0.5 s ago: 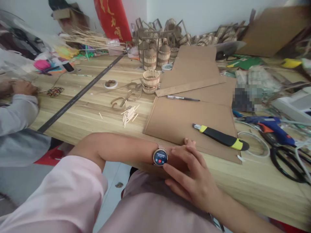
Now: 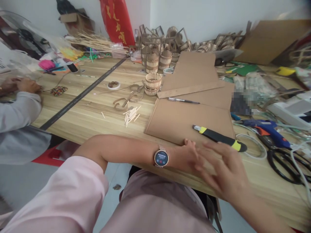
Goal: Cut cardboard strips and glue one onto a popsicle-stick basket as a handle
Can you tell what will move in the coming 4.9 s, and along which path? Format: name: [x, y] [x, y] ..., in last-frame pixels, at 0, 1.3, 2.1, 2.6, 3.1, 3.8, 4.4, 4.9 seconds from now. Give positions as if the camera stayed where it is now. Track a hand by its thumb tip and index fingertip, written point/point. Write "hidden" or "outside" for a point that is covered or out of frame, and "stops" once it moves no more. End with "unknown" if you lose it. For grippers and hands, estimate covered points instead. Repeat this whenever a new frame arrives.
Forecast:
black and yellow utility knife: [220, 138] [235, 159] [227, 158] [231, 161] [233, 163] [241, 168] [253, 172] [260, 175]
left hand: [197, 156]/[198, 155] [195, 147]/[196, 149] [198, 156]/[204, 141] [198, 159]/[206, 142] [199, 159]/[205, 142] [197, 160]/[204, 142] stops
right hand: [197, 161]/[196, 151] [235, 159]/[224, 154] [245, 158]/[236, 160] [254, 164]/[240, 163] [260, 165]/[241, 164] [271, 172]/[240, 165] [282, 177]/[263, 176] [262, 173]/[265, 178]

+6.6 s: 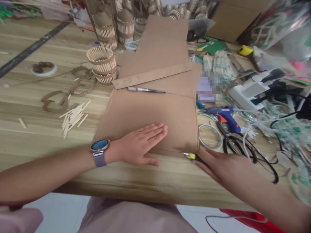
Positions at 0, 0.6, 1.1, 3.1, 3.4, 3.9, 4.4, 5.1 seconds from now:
black and yellow utility knife: [199, 159] [177, 152] [174, 152] [237, 162] [188, 152] [177, 152] [178, 153] hidden
right hand: [198, 159]/[202, 160] [176, 153]/[182, 154] [188, 152]/[180, 153] [234, 162]/[234, 159] [185, 152]/[189, 153] [175, 153]/[181, 154] [190, 153]/[184, 153] unknown

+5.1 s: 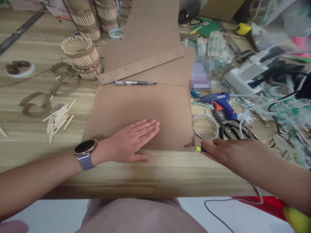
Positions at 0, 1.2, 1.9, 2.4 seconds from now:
black and yellow utility knife: hidden [165, 142] [152, 142] [153, 142]
left hand: [150, 160]/[160, 127] [128, 128]/[135, 114] [133, 134]/[138, 117] unknown

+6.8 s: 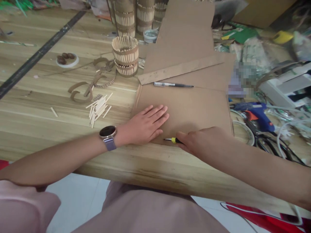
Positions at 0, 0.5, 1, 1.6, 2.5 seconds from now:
black and yellow utility knife: [179, 141] [211, 150] [237, 150] [173, 143] [166, 145]
left hand: [161, 130]/[167, 116] [161, 131]/[167, 116] [157, 130]/[167, 120] [160, 131]/[169, 120] [161, 135]/[171, 123]
right hand: [183, 142]/[185, 143] [231, 152]/[211, 153] [232, 148]/[226, 147] [171, 145]/[178, 146] [184, 150]/[168, 146]

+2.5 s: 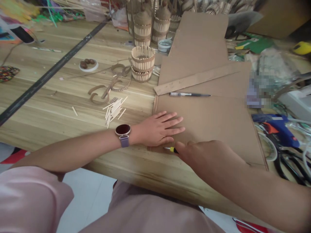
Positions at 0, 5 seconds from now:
black and yellow utility knife: [177, 151] [202, 152]
left hand: [173, 141]/[182, 129] [177, 134]/[187, 124]
right hand: [196, 158]/[179, 152] [196, 154]/[195, 154]

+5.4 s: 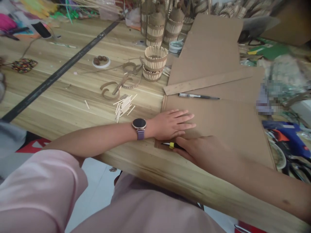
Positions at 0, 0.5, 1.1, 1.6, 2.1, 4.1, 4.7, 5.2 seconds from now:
black and yellow utility knife: [178, 147] [179, 148] [178, 149] [195, 155] [182, 150] [180, 148] [171, 145] [169, 147]
right hand: [177, 148]/[182, 148] [178, 148]/[183, 150] [203, 155]/[184, 149] [219, 159]/[202, 158] [180, 152]/[185, 152] [177, 149]/[181, 147] [177, 147]/[180, 143] [190, 149]/[177, 144]

